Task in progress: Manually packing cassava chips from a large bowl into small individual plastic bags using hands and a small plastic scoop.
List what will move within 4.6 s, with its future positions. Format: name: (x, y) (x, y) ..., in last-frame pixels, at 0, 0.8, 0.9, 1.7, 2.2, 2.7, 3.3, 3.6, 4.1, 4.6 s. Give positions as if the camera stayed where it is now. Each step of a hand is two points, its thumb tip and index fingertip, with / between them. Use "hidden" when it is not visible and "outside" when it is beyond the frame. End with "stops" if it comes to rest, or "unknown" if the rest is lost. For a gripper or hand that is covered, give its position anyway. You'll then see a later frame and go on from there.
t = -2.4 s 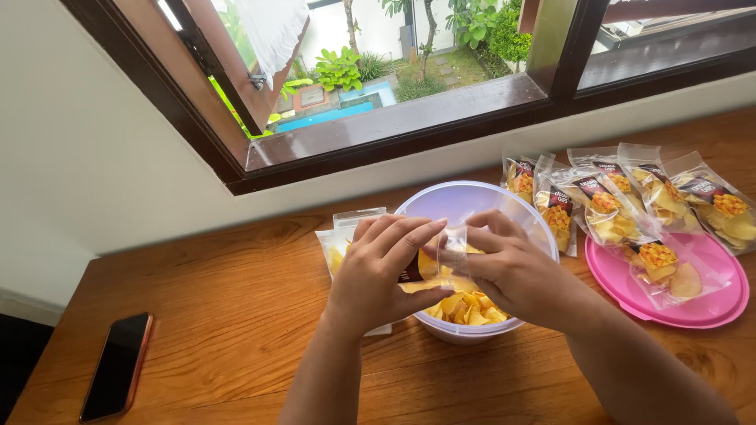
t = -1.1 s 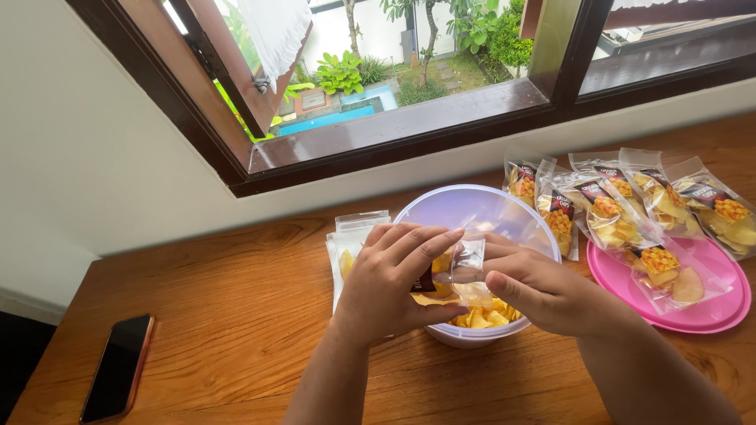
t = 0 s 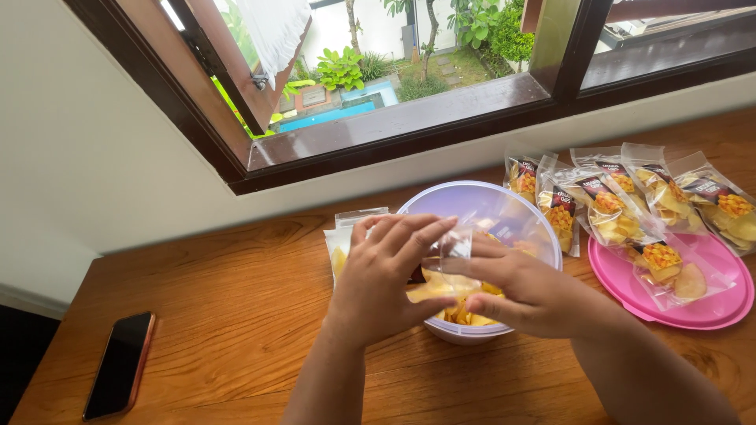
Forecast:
clear cassava chips zip bag: (416, 264) (346, 268) (361, 278) (376, 271) (367, 261) (384, 262) (401, 263) (404, 264) (390, 250) (358, 251)
handful of yellow cassava chips: hidden hidden hidden hidden (467, 282) (487, 256) (466, 246) (460, 243) (472, 220) (483, 238)
left hand: (464, 301)/(454, 222) (353, 262)/(344, 195) (401, 291)/(392, 227) (417, 280)/(402, 223) (409, 270)/(388, 215) (433, 284)/(405, 210) (452, 297)/(425, 216) (453, 292)/(427, 214) (442, 265)/(403, 197) (354, 251)/(356, 185)
right hand: (465, 301)/(422, 261) (503, 355)/(468, 304) (509, 360)/(471, 316) (472, 332)/(460, 319) (466, 302)/(444, 272) (492, 272)/(467, 244) (472, 253)/(450, 230) (462, 253)/(450, 219) (479, 224)/(484, 210) (484, 243)/(481, 214)

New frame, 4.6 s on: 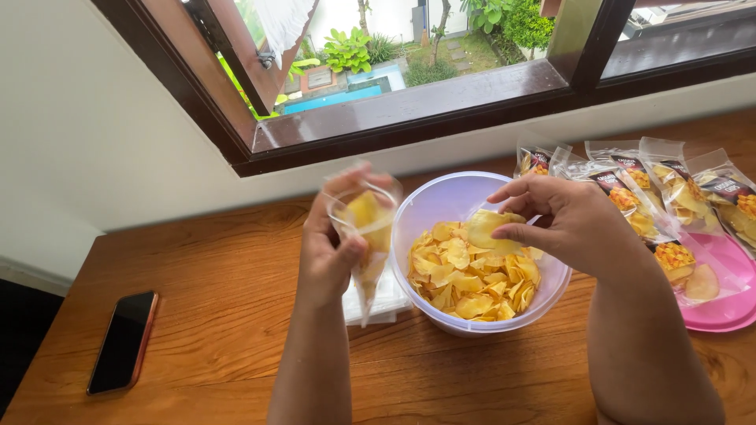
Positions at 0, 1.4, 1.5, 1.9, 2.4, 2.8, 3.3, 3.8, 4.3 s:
clear cassava chips zip bag: (366, 240) (422, 244) (381, 232) (383, 245) (454, 215) (452, 217) (474, 246) (486, 256) (488, 257)
left hand: (362, 240)/(366, 171) (475, 283)/(424, 195) (430, 272)/(357, 191) (417, 306)/(297, 197) (434, 251)/(418, 171) (462, 241)/(434, 180) (493, 272)/(481, 209) (495, 281)/(478, 230) (502, 283)/(485, 228)
right hand: (495, 236)/(493, 206) (489, 241)/(481, 235) (516, 248)/(488, 222) (432, 288)/(421, 229) (487, 237)/(462, 207) (487, 230)/(477, 170) (496, 272)/(496, 250) (495, 293)/(495, 238) (505, 293)/(499, 267)

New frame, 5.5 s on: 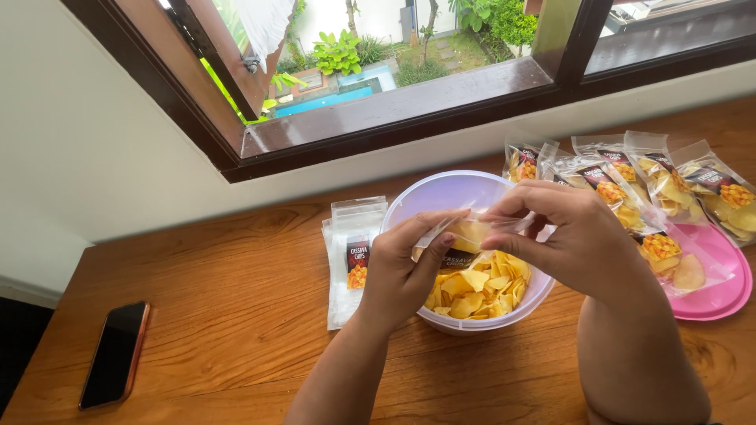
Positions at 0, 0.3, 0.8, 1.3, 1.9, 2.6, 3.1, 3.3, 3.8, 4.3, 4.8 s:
clear cassava chips zip bag: (461, 242) (458, 238) (471, 253) (464, 251) (454, 262) (462, 266) (449, 273) (453, 237) (669, 150) (655, 190) (673, 191)
clear cassava chips zip bag: (358, 259) (358, 259) (358, 259) (358, 259) (358, 259) (358, 259) (358, 259) (358, 259) (359, 260) (367, 261) (365, 197)
left hand: (450, 233)/(463, 213) (461, 264)/(457, 199) (457, 254)/(478, 212) (436, 236)/(459, 196) (440, 240)/(460, 218) (453, 244)/(469, 220) (402, 236)/(443, 218) (369, 248)/(415, 181) (374, 224)/(347, 205) (386, 257)/(355, 202) (398, 239)/(363, 167)
right hand: (484, 249)/(489, 225) (481, 236)/(476, 204) (482, 275)/(461, 260) (487, 261)/(490, 211) (475, 231)/(490, 237) (454, 239)/(457, 240) (448, 299)/(441, 228) (452, 260)/(445, 212) (664, 160)/(691, 142) (652, 168)/(702, 153) (629, 125)/(613, 115)

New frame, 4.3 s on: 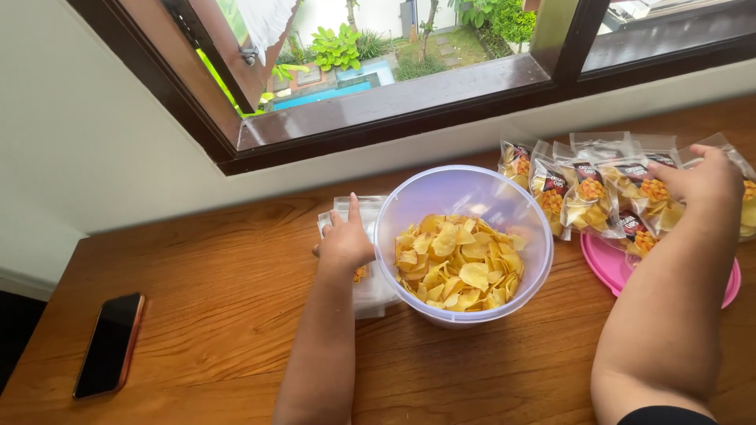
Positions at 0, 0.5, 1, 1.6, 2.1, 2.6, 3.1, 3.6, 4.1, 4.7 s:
clear cassava chips zip bag: (363, 254) (361, 189) (412, 188) (392, 198) (391, 199) (387, 194) (385, 201) (401, 192) (390, 211) (400, 223)
left hand: (382, 250)/(352, 195) (393, 230)/(358, 157) (475, 277)/(442, 220) (433, 253)/(423, 249) (450, 269)/(417, 256) (451, 236)/(438, 246) (440, 233)/(420, 263) (418, 236)/(407, 266) (475, 258)/(429, 275) (456, 244)/(452, 195)
right hand: (646, 165)/(695, 151) (622, 119)/(607, 110) (503, 182)/(499, 167) (441, 265)/(423, 237) (443, 265)/(425, 235) (448, 238)/(435, 211) (441, 239)/(451, 243) (464, 219)/(479, 225) (442, 236)/(444, 210) (475, 226)/(419, 227)

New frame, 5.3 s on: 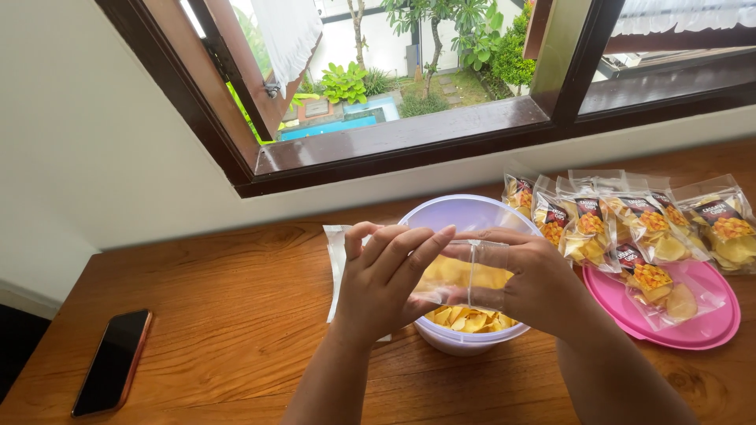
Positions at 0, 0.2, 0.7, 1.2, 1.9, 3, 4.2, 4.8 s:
clear cassava chips zip bag: (425, 267) (426, 266) (443, 256) (420, 266) (360, 260) (351, 270) (389, 257) (394, 260)
left hand: (462, 291)/(452, 233) (462, 299)/(449, 238) (414, 278)/(403, 212) (475, 309)/(458, 225) (407, 299)/(362, 214) (398, 311)/(353, 221) (435, 269)/(397, 199) (443, 272)/(409, 204)
right hand: (449, 298)/(445, 254) (451, 304)/(456, 267) (483, 291)/(475, 234) (443, 297)/(443, 259) (449, 305)/(418, 256) (419, 301)/(433, 298) (452, 233)/(451, 203) (441, 230)/(442, 212)

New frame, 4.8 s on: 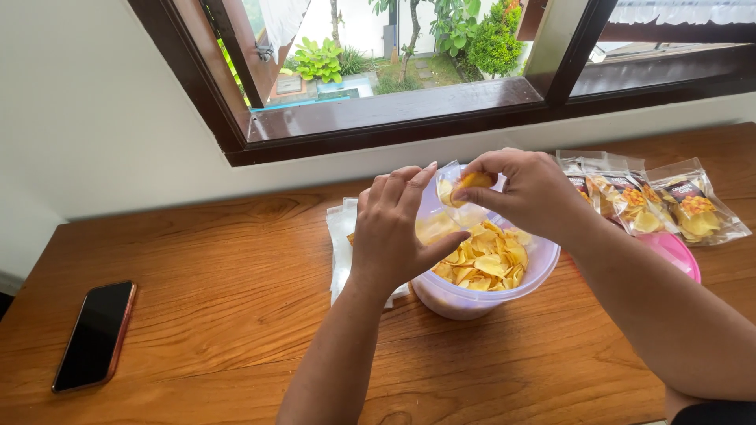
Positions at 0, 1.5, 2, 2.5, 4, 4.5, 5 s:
clear cassava chips zip bag: (416, 222) (379, 217) (392, 218) (404, 223) (440, 221) (362, 204) (395, 213)
handful of yellow cassava chips: (470, 187) (375, 223) (385, 225) (398, 226) hidden hidden hidden
handful of yellow cassava chips: hidden hidden (466, 238) (503, 187) hidden hidden hidden
left hand: (464, 233)/(433, 166) (411, 231)/(385, 151) (425, 236)/(399, 156) (442, 247)/(423, 172) (476, 249)/(458, 178) (345, 211)/(369, 150) (416, 249)/(416, 161)
right hand: (461, 194)/(462, 177) (462, 247)/(446, 225) (469, 249)/(460, 229) (497, 195)/(497, 177) (481, 213)/(477, 206) (492, 210)/(484, 200) (450, 273)/(445, 228)

